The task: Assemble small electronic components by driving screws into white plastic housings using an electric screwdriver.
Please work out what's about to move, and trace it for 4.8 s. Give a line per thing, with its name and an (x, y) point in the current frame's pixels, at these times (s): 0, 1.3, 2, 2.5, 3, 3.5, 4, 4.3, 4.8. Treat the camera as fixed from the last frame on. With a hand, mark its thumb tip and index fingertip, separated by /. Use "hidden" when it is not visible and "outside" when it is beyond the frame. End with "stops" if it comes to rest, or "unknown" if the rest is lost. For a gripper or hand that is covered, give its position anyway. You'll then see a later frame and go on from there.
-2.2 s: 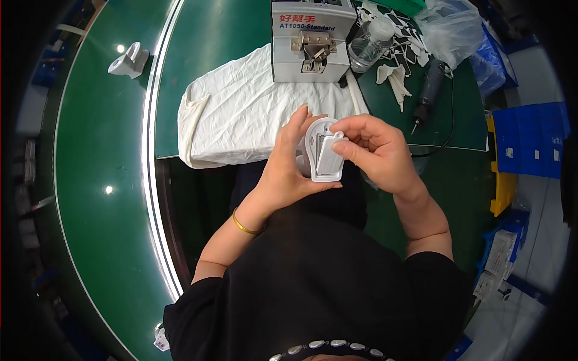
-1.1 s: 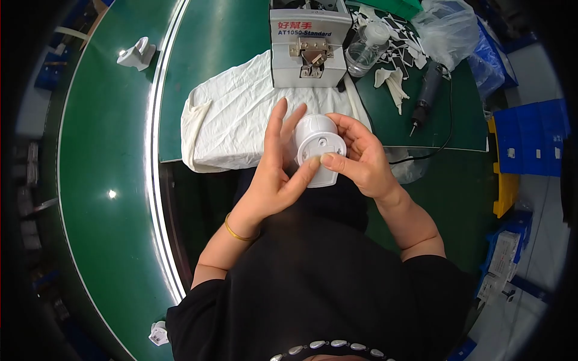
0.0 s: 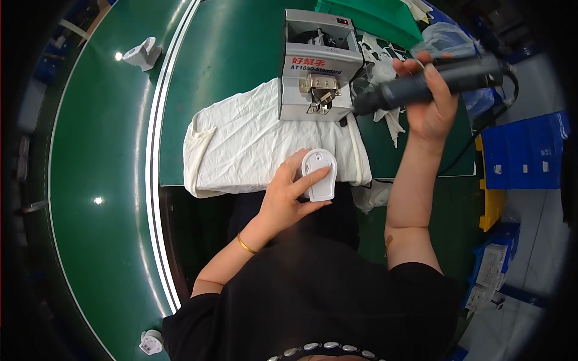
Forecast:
white toilet-shaped plastic housing: (317, 174) (321, 175) (323, 174) (322, 172) (327, 172) (164, 107) (111, 136) (117, 110) (117, 110)
white toilet-shaped plastic housing: (151, 342) (151, 342) (151, 342) (151, 342) (151, 342) (151, 342) (151, 342) (151, 342) (114, 302)
dark electric screwdriver: (429, 84) (379, 86) (350, 60) (424, 41) (455, 115) (429, 128) (446, 130) stops
left hand: (321, 203)/(329, 170) (324, 203)/(332, 170) (327, 204)/(334, 170) (326, 202)/(333, 168) (294, 199)/(320, 185) (165, 136)/(149, 126) (126, 164)/(107, 162) (123, 276)/(98, 268) (111, 282)/(92, 275)
right hand: (430, 75)/(438, 54) (361, 116)/(378, 73) (350, 119)/(366, 81) (343, 125)/(354, 88) (423, 102)/(427, 105) (414, 114)/(420, 112) (399, 106)/(408, 93) (363, 115)/(366, 98) (377, 99)/(378, 92)

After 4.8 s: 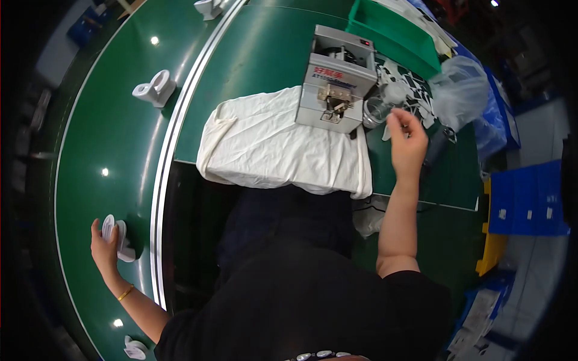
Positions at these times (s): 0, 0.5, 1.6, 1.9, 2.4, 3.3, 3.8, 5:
white toilet-shaped plastic housing: (117, 238) (123, 220) (315, 185) (315, 190) (324, 190) (331, 184) (328, 181) (328, 177)
dark electric screwdriver: (435, 147) (435, 147) (435, 147) (435, 147) (435, 147) (437, 156) (431, 87) (412, 91)
white plastic battery cover: hidden hidden (323, 191) (318, 194) (318, 209) (328, 190) stops
left hand: (114, 230)/(97, 220) (126, 222)/(110, 193) (323, 217)/(288, 137) (321, 215)/(296, 142) (314, 202)/(297, 139) (328, 218)/(327, 160) (329, 216)/(341, 179) (331, 212)/(343, 174)
right hand: (389, 117)/(391, 111) (393, 112)/(398, 105) (333, 187)/(336, 164) (330, 188)/(335, 155) (325, 201)/(334, 155) (430, 148)/(436, 151) (431, 86)/(437, 60) (368, 107)/(380, 77)

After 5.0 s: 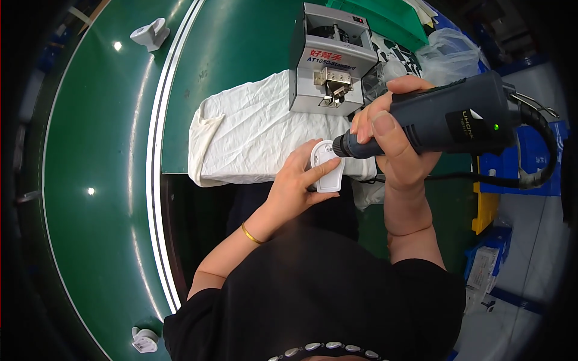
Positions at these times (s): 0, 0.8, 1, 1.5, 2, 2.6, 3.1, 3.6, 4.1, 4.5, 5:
white toilet-shaped plastic housing: (326, 166) (325, 166) (324, 167) (324, 167) (315, 166) (113, 135) (120, 115) stops
white toilet-shaped plastic housing: (144, 339) (144, 339) (144, 339) (144, 339) (144, 339) (144, 339) (144, 339) (124, 270) (315, 188) (336, 179) (331, 172)
dark electric screwdriver: (429, 119) (412, 122) (408, 127) (441, 122) (429, 124) (427, 122) (430, 127) stops
left hand: (330, 195)/(341, 161) (330, 193)/(340, 161) (331, 194)/(339, 161) (326, 189)/(339, 166) (278, 172)/(294, 158) (129, 135)/(120, 139) (118, 208)/(92, 209) (123, 258)/(113, 255) (260, 152)/(296, 140) (330, 203)/(321, 134) (326, 194)/(311, 133)
right hand: (374, 117)/(389, 78) (357, 119)/(372, 91) (352, 125)/(367, 97) (431, 105)/(431, 80) (425, 108)/(428, 110) (435, 111)/(446, 111) (392, 107)/(396, 96) (351, 121)/(354, 107) (298, 185)/(323, 132) (348, 158)/(326, 136) (398, 90)/(401, 88)

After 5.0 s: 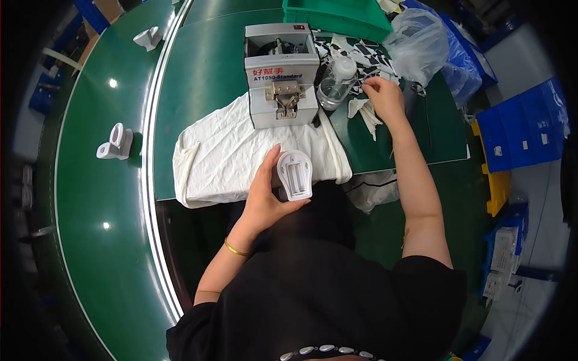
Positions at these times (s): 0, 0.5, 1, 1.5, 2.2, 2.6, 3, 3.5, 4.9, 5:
white toilet-shaped plastic housing: (294, 175) (292, 174) (293, 174) (295, 174) (299, 178) (315, 189) (322, 208) (309, 191) (290, 176) (291, 174)
white plastic battery cover: hidden (374, 74) (315, 166) (300, 178) (304, 182) (328, 204) (329, 238) (310, 204) (294, 179) (295, 179)
left hand: (305, 203)/(276, 145) (306, 201)/(276, 145) (307, 202)/(277, 145) (309, 202)/(278, 144) (307, 205)/(284, 150) (311, 214)/(316, 199) (317, 229)/(321, 240) (315, 217)/(298, 193) (299, 203)/(288, 155) (299, 199)/(295, 157)
right hand: (363, 86)/(366, 84) (372, 79)/(376, 71) (320, 158)/(313, 147) (304, 168)/(296, 153) (309, 187)/(307, 160) (324, 223)/(331, 205) (335, 243)/(339, 240) (320, 205)/(316, 166) (399, 97)/(416, 93) (399, 103)/(413, 103)

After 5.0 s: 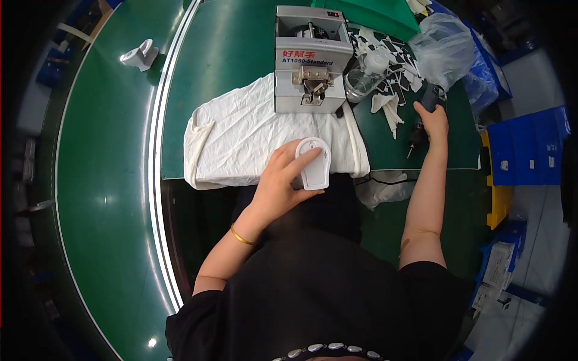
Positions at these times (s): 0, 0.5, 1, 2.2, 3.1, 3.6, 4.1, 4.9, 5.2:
dark electric screwdriver: (424, 115) (434, 112) (425, 69) (335, 48) (368, 22) (324, 14) (405, 95) (377, 112) (375, 113)
left hand: (315, 191)/(318, 147) (316, 192)/(319, 150) (319, 192)/(320, 151) (316, 191)/(319, 152) (317, 192)/(320, 152) (315, 190)/(319, 151) (315, 192)/(323, 160) stops
right hand: (419, 104)/(433, 107) (435, 99)/(432, 92) (427, 76)/(444, 33) (319, 58)/(336, 36) (334, 24)/(351, 10) (302, 24)/outside (373, 91)/(389, 44) (342, 114)/(362, 66) (325, 118)/(343, 76)

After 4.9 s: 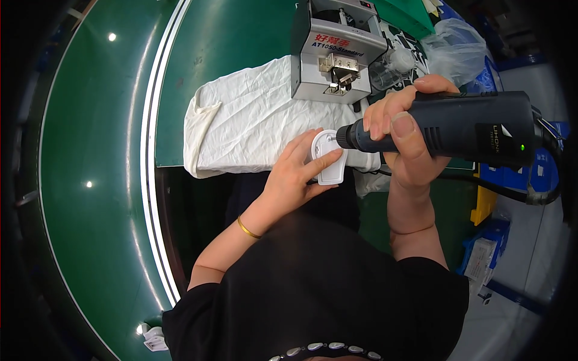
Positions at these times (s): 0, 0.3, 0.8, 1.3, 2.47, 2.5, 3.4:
white toilet-shaped plastic housing: (329, 157) (329, 156) (329, 156) (328, 156) (105, 134) (104, 137) (108, 130)
dark electric screwdriver: (438, 126) (436, 128) (420, 114) (441, 109) (432, 122) (432, 122) (446, 126)
right hand: (394, 117)/(417, 72) (373, 117)/(400, 79) (367, 112)/(388, 71) (414, 105)/(422, 68) (430, 101)/(433, 105) (433, 101)/(438, 106) (391, 46)/(416, 35)

